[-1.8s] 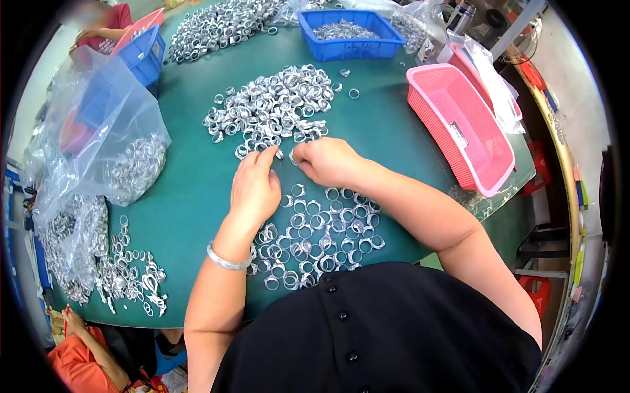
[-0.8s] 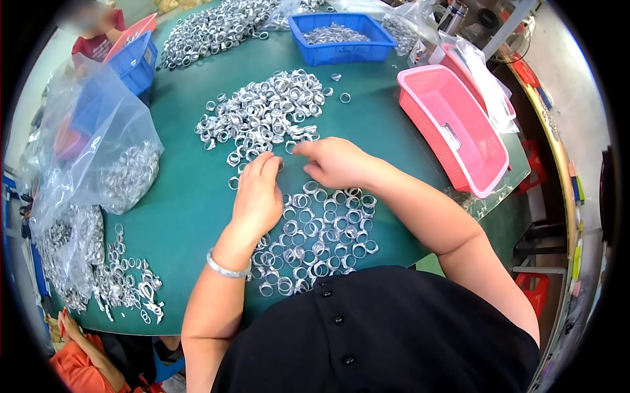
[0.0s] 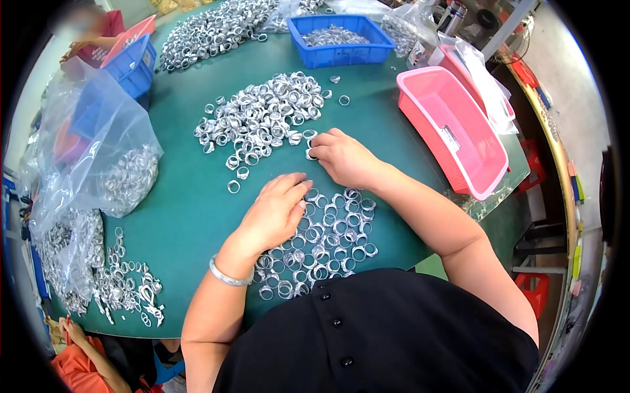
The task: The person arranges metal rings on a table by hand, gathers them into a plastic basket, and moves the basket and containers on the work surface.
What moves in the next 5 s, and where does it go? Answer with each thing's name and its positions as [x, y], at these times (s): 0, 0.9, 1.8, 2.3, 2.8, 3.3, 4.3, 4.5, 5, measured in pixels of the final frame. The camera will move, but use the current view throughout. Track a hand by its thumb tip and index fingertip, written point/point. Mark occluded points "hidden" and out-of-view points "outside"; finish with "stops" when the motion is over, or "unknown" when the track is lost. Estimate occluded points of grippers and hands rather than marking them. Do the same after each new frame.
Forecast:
left hand: [300, 203]/[310, 184] [299, 203]/[307, 184] [300, 199]/[295, 170] [308, 207]/[307, 178] [306, 208]/[306, 178] [274, 173]/[267, 157] [272, 185]/[278, 173] stops
right hand: [324, 161]/[311, 154] [301, 142]/[301, 137] [294, 153]/[290, 149] [300, 145]/[290, 140] [285, 156]/[280, 141] [279, 149]/[275, 144] [290, 135]/[286, 121] [279, 144]/[281, 125] [309, 158]/[299, 156]

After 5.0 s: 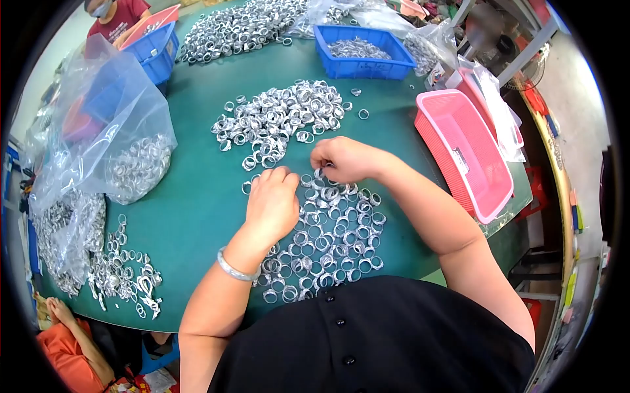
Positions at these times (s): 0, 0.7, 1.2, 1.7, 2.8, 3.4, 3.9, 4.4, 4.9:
silver metal ring: [247, 188] [247, 188] [247, 188] [247, 188] [247, 188] [251, 186] [256, 207] hidden hidden
left hand: [291, 193]/[296, 181] [290, 197]/[295, 182] [291, 200]/[295, 186] [286, 207]/[294, 192] [241, 188]/[242, 182] [247, 187]/[248, 178] [233, 187]/[241, 176] [258, 170]/[266, 154] [262, 188]/[276, 182]
right hand: [327, 168]/[317, 165] [308, 169]/[308, 162] [299, 147]/[294, 141] [281, 162]/[274, 151] [283, 202]/[274, 195] [282, 177]/[276, 170] [282, 191]/[260, 183] [280, 150]/[282, 144] [286, 163]/[280, 161]

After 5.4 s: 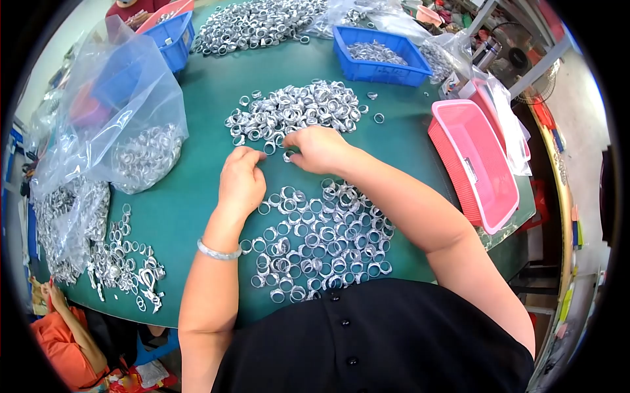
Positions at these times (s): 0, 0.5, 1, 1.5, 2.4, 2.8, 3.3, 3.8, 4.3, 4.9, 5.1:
left hand: [254, 168]/[263, 158] [262, 164]/[275, 143] [267, 169]/[281, 158] [282, 181]/[298, 173] [327, 176]/[330, 158] [337, 176]/[340, 154] [350, 188]/[356, 163] [349, 186]/[354, 159] [347, 184]/[351, 159] stops
right hand: [295, 158]/[290, 149] [302, 178]/[291, 171] [339, 139]/[331, 136] [336, 158]/[317, 145] [351, 140]/[353, 129] [360, 168]/[355, 161] [368, 139]/[362, 125] [356, 133]/[365, 121] [355, 120]/[359, 107] [354, 124]/[354, 107] [342, 122]/[336, 109]

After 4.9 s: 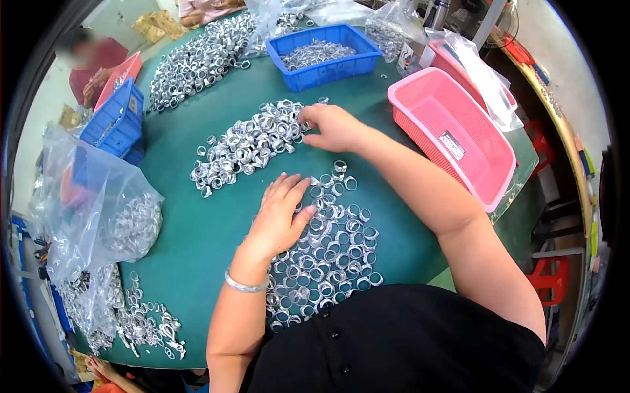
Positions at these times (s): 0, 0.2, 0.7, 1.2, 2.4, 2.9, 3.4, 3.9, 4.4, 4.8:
silver metal ring: hidden hidden hidden hidden hidden hidden hidden hidden [305, 123] [313, 147]
right hand: [307, 141]/[302, 123] [296, 143]/[285, 132] [303, 131]/[308, 126] [297, 141]/[291, 130] [325, 229]/[312, 212] [293, 160]/[289, 134] [306, 171]/[302, 163] [313, 150]/[307, 139] [303, 129]/[308, 121] [319, 153]/[323, 146]

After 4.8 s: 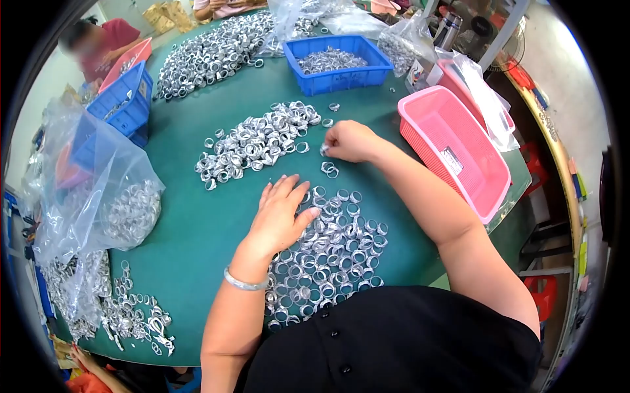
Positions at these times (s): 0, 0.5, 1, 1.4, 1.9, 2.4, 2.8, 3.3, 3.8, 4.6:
silver metal ring: [334, 107] [331, 114] [329, 120] [326, 126] [336, 134] hidden hidden hidden hidden hidden
silver metal ring: [325, 149] [334, 163] [334, 163] [334, 163] [334, 163] hidden hidden hidden hidden hidden
right hand: [328, 156]/[332, 151] [326, 124]/[328, 110] [320, 129]/[323, 118] [337, 126]/[332, 121] [342, 145]/[333, 131] [318, 170]/[312, 156] [307, 139]/[304, 127] [303, 139]/[306, 134] [333, 166]/[341, 158] [337, 145]/[338, 138]

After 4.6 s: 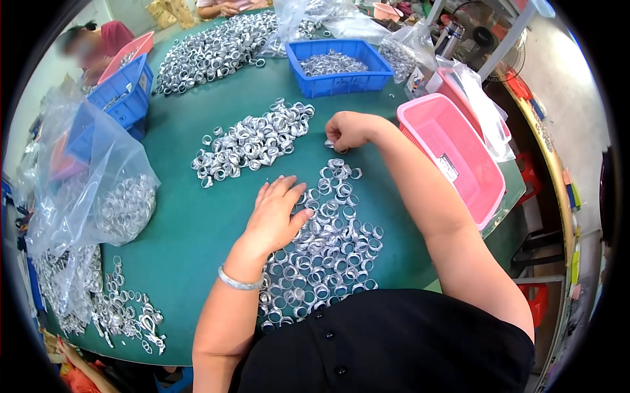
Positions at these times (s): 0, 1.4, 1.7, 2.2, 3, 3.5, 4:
silver metal ring: hidden hidden hidden hidden hidden [311, 105] [333, 133]
right hand: [335, 148]/[337, 140] [319, 145]/[327, 139] [308, 119]/[308, 110] [338, 148]/[330, 146] [321, 124]/[315, 112] [311, 110]/[308, 104] [316, 117]/[305, 104]

